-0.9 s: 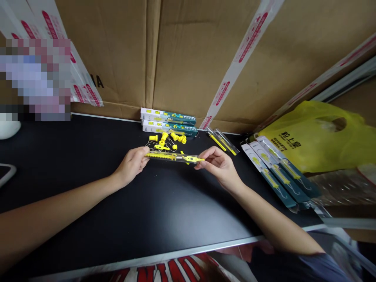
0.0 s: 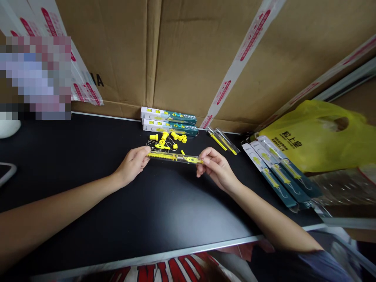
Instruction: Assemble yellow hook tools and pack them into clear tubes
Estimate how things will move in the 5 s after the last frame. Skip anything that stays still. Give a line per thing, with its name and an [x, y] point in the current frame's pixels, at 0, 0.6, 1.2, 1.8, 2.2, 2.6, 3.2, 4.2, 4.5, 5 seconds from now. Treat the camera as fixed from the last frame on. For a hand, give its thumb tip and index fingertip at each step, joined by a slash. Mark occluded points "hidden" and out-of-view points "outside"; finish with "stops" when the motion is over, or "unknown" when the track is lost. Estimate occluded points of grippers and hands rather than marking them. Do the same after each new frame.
yellow cylindrical end plug: [175, 136] [175, 136] [199, 143] [211, 158] [207, 162] [205, 159] [205, 160] [204, 166] [200, 168] [203, 166]
left hand: [150, 149]/[142, 159] [150, 149]/[142, 159] [149, 148]/[141, 159] [147, 147]/[140, 159] [148, 148]/[142, 159] [149, 149]/[142, 159] [148, 149]/[142, 159] [153, 152]/[144, 162] [155, 154]/[146, 164] [158, 156]/[162, 159]
right hand: [203, 158]/[202, 160] [175, 136]/[181, 135] [195, 146]/[198, 145] [206, 164]/[205, 158] [202, 165]/[201, 159] [203, 167]/[205, 155] [205, 167]/[206, 158] [207, 163]/[203, 161] [202, 164]/[198, 163] [205, 160]/[202, 159]

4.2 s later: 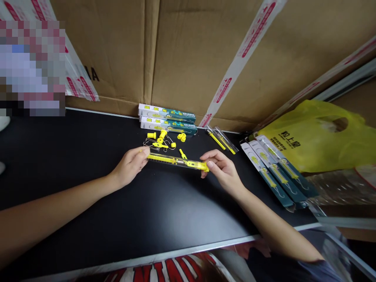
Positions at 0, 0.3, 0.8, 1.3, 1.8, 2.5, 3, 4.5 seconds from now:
yellow cylindrical end plug: [203, 166] [198, 168] [201, 165] [201, 165] [201, 161] stops
small yellow screw cap: [183, 136] [183, 136] [183, 136] [183, 136] [183, 136] [204, 150] [208, 160] [208, 160]
left hand: [150, 151]/[141, 161] [152, 152]/[143, 163] [156, 155]/[160, 158] [159, 156]/[153, 164] [157, 153]/[153, 162] stops
right hand: [206, 162]/[202, 160] [201, 164]/[196, 162] [204, 159]/[201, 158] [208, 157]/[200, 159] [190, 143]/[189, 140] [203, 149]/[203, 147] [209, 163]/[210, 160] [207, 162]/[208, 162]

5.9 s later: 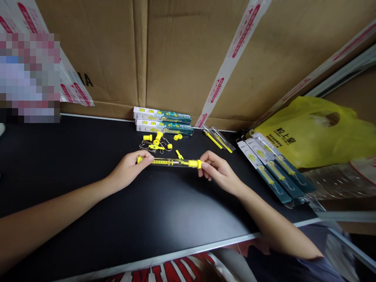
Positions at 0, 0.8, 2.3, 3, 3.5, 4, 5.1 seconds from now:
left hand: [153, 157]/[149, 166] [155, 160]/[153, 165] [157, 163]/[158, 163] [159, 168]/[152, 164] [156, 163]/[152, 166] stops
right hand: [202, 164]/[202, 169] [198, 170]/[198, 159] [199, 166]/[197, 161] [198, 170]/[198, 161] [198, 170]/[198, 160] [198, 170]/[200, 161] [197, 174]/[202, 166]

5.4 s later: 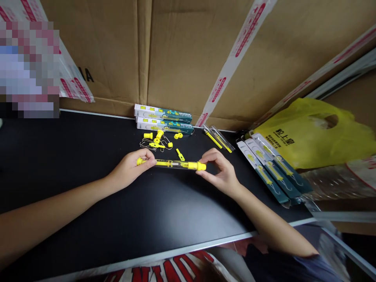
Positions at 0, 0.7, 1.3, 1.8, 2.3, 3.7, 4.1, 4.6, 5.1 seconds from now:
left hand: [156, 160]/[152, 165] [156, 160]/[152, 165] [156, 159]/[152, 164] [156, 159]/[152, 165] [155, 159]/[151, 165] [152, 153]/[154, 151] [156, 158]/[155, 162] [156, 157]/[151, 163] [156, 159]/[152, 162]

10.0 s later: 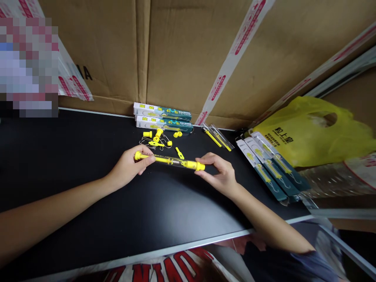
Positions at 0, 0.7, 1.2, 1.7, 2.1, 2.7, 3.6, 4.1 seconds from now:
small yellow screw cap: [202, 167] [202, 165] [202, 167] [203, 168] [203, 165] [203, 164] [203, 167] [208, 161]
left hand: [155, 157]/[150, 159] [156, 159]/[151, 160] [156, 159]/[152, 160] [156, 159]/[151, 160] [156, 158]/[152, 161] [156, 158]/[152, 159] [156, 158]/[152, 160] [160, 167]/[159, 162]
right hand: [195, 173]/[197, 164] [196, 172]/[197, 163] [195, 172]/[198, 165] [195, 173]/[196, 164] [196, 170]/[198, 163] [196, 171]/[197, 161] [195, 172]/[197, 164] [202, 168]/[205, 157]

